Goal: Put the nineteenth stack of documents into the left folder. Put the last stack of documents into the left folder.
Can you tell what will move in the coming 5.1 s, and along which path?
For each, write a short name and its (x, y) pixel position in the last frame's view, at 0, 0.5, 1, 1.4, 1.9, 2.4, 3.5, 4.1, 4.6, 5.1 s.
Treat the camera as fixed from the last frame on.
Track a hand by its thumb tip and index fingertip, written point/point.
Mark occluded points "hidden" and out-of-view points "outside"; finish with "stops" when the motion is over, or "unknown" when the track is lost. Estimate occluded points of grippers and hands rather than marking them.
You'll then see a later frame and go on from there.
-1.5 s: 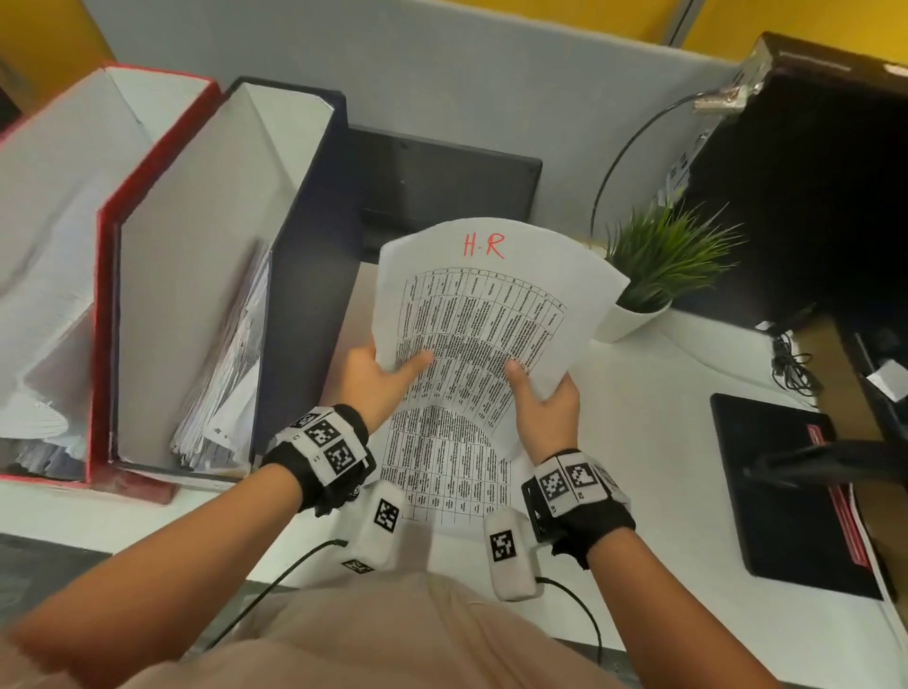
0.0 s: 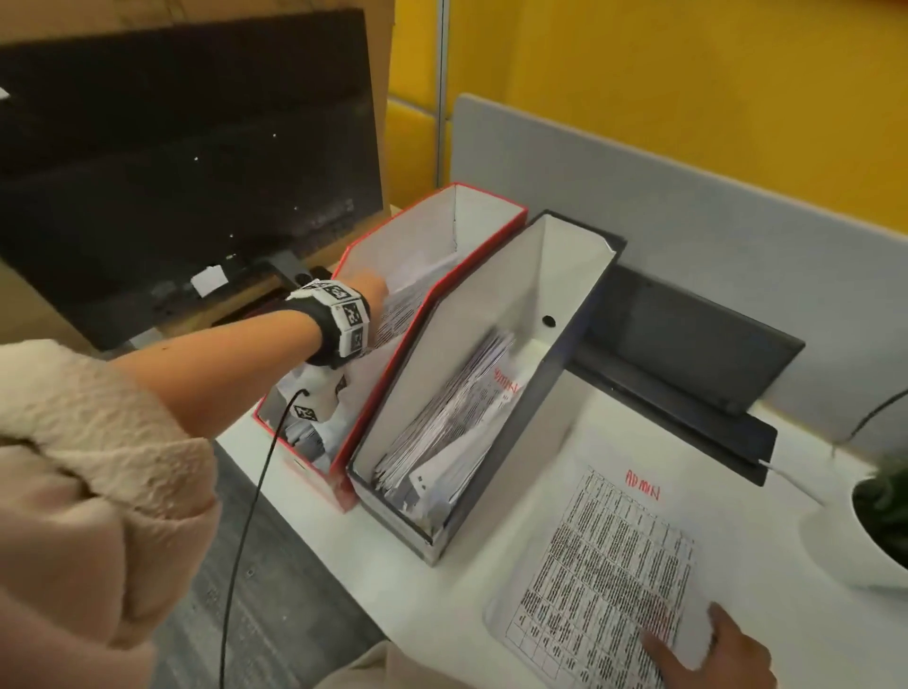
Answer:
stack of printed sheets marked H.R: (402, 301) (382, 331) stops
stack of printed sheets marked ADMIN: (603, 571) (603, 571) (603, 571) (603, 571) (634, 598) (645, 601) (639, 605) (640, 600) (649, 609) (639, 603)
left hand: (370, 344)/(366, 319) (500, 220)/(509, 215) (574, 474)/(567, 468) (584, 498)/(565, 498) (579, 497)/(599, 506) (591, 495)/(571, 497) (573, 479)/(566, 481) (578, 494)/(574, 506) (558, 515)/(574, 524) (588, 511)/(568, 505)
right hand: (631, 643)/(710, 618) (628, 640)/(708, 613) (638, 631)/(717, 617) (640, 632)/(717, 615) (666, 630)/(746, 620) (712, 656)/(727, 671) (714, 664)/(733, 668) (712, 650)/(717, 639) (730, 641)/(730, 617) (708, 646)/(721, 646)

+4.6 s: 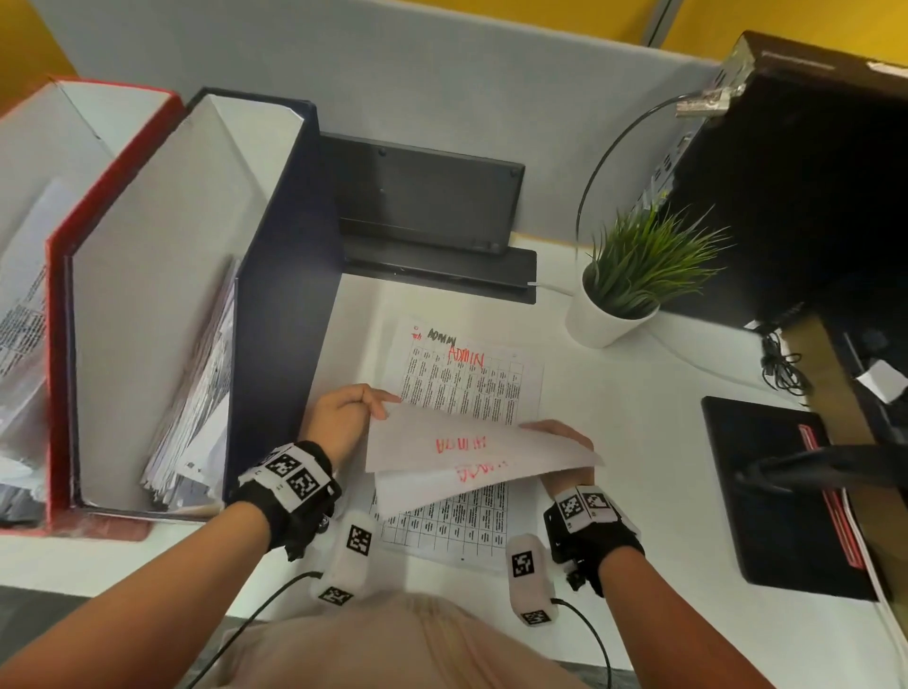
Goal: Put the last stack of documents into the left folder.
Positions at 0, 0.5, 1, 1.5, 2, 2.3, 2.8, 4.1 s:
stack of printed sheets marked ADMIN: (457, 452) (452, 451) (451, 450) (453, 450) (456, 454) (479, 380) (475, 338) hidden
left hand: (370, 416)/(381, 417) (401, 397)/(380, 401) (378, 406)/(383, 402) (388, 377)/(382, 385) (418, 413)/(415, 387) (427, 350)/(434, 316) (425, 333)/(406, 303) unknown
right hand: (533, 434)/(528, 417) (520, 447)/(526, 442) (510, 435)/(546, 417) (534, 447)/(525, 446) (523, 431)/(536, 426) (528, 380)/(535, 370) (509, 353)/(530, 325) unknown

